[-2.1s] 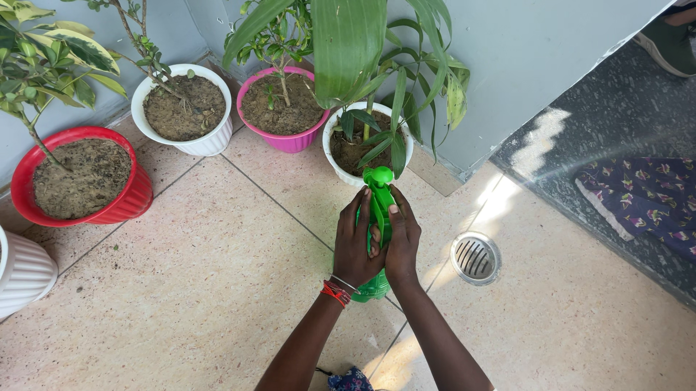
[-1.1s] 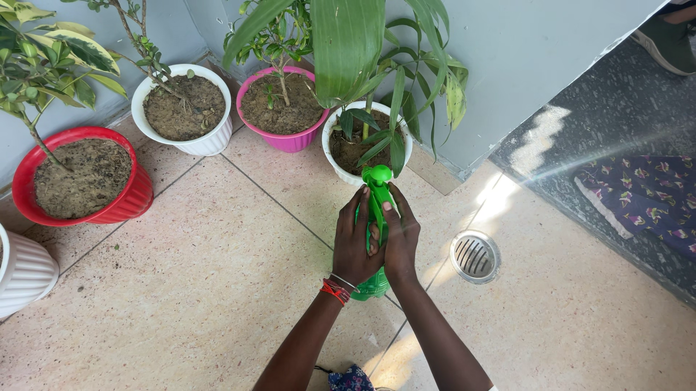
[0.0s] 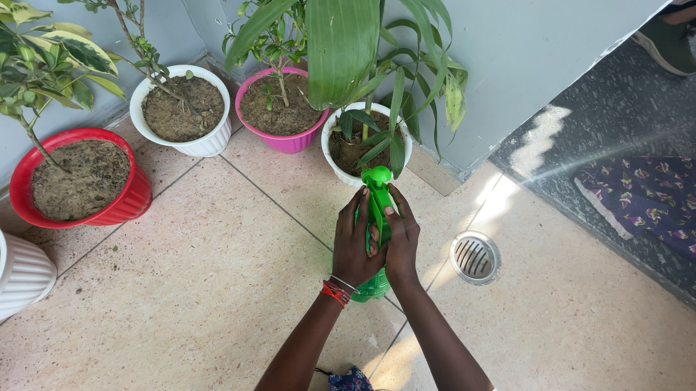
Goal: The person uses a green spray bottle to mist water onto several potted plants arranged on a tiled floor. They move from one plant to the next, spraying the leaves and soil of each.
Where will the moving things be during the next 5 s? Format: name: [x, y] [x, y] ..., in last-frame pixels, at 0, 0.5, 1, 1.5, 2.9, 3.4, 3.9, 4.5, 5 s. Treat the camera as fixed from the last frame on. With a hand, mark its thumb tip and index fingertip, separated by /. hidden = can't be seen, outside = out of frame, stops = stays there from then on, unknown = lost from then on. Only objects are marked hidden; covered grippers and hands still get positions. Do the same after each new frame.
green spray bottle: [376, 227] [376, 227] [376, 226] [377, 226] [270, 207] [279, 203] [276, 203] [272, 199] [271, 198]
left hand: [388, 237]/[362, 191] [387, 238]/[361, 189] [389, 238]/[361, 189] [387, 238]/[362, 190] [286, 218]/[251, 167] [288, 212]/[258, 163] [283, 207]/[252, 161] stops
right hand: [388, 210]/[387, 187] [390, 208]/[386, 188] [387, 210]/[388, 187] [389, 212]/[386, 185] [279, 180]/[283, 160] [289, 179]/[292, 156] [286, 177]/[286, 157] [278, 176]/[284, 150] [278, 176]/[282, 146]

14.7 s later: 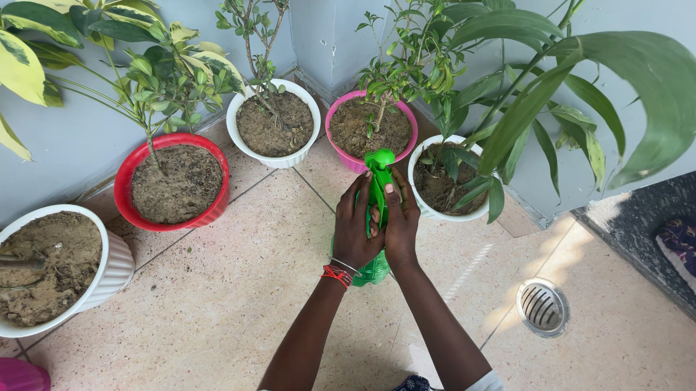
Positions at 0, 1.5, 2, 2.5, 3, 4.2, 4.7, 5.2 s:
green spray bottle: [376, 213] [377, 212] [377, 212] [378, 211] [373, 215] [312, 204] [306, 197] [310, 194]
left hand: [382, 220]/[365, 174] [383, 221]/[365, 175] [384, 220]/[364, 174] [385, 222]/[367, 174] [378, 189]/[368, 172] [321, 183]/[301, 158] [309, 180]/[291, 152] [315, 179]/[288, 153]
right hand: [390, 187]/[389, 171] [389, 189]/[393, 170] [389, 189]/[392, 170] [391, 189]/[391, 172] [367, 205]/[393, 175] [309, 192]/[325, 157] [298, 183]/[313, 150] [302, 181]/[314, 148]

